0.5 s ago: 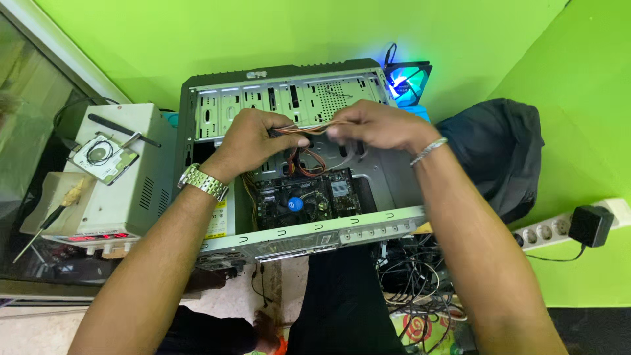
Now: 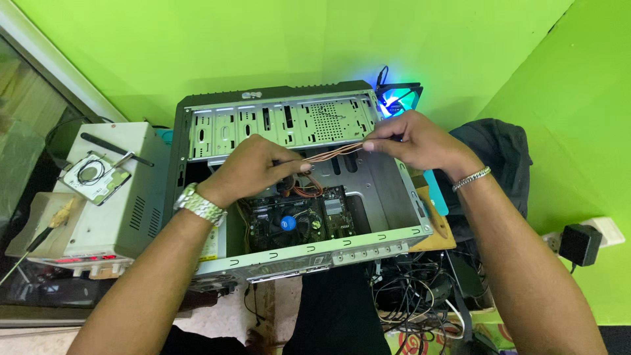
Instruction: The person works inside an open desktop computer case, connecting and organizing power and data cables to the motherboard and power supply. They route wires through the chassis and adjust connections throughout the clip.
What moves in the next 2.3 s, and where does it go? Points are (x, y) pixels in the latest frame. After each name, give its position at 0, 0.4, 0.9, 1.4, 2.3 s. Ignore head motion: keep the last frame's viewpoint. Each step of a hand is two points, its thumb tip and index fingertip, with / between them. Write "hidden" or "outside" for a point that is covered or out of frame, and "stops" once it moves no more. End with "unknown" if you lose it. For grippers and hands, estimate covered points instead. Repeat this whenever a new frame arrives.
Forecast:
thin multicolored wire bundle: (333, 153) (310, 167) (307, 165) (312, 154) (314, 143)
red, yellow and black power cable bundle: (306, 187) (306, 187) (306, 187) (306, 187) (297, 173)
left hand: (307, 167)/(305, 168) (283, 155)/(282, 165) (291, 160)/(284, 163) (290, 160)/(282, 159) (287, 168)/(289, 141)
right hand: (366, 148)/(359, 149) (338, 175)/(339, 186) (332, 180)/(333, 191) (350, 161)/(348, 156) (331, 182)/(330, 181)

